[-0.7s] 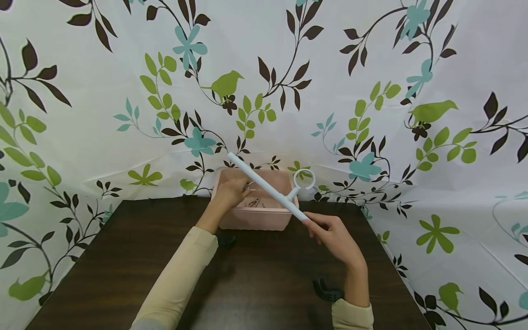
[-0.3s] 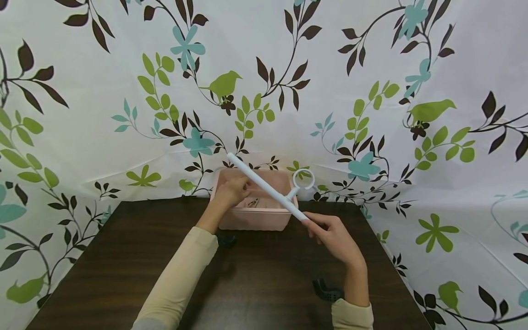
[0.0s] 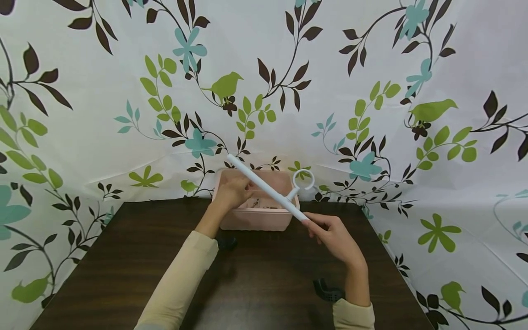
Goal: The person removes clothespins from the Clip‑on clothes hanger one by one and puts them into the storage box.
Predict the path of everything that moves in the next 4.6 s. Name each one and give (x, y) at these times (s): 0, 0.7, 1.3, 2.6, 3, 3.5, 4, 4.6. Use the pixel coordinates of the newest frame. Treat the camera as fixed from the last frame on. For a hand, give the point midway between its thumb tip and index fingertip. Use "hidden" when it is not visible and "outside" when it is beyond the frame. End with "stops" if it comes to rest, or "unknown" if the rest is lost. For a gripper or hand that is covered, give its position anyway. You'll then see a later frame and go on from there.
white clip-on clothes hanger: (273, 192) (260, 200) (252, 211) (252, 246) (252, 249) (254, 253) stops
left hand: (251, 192) (255, 205) (230, 203) (211, 248) (206, 255) (208, 261) stops
right hand: (301, 222) (289, 225) (283, 232) (286, 256) (293, 257) (293, 259) stops

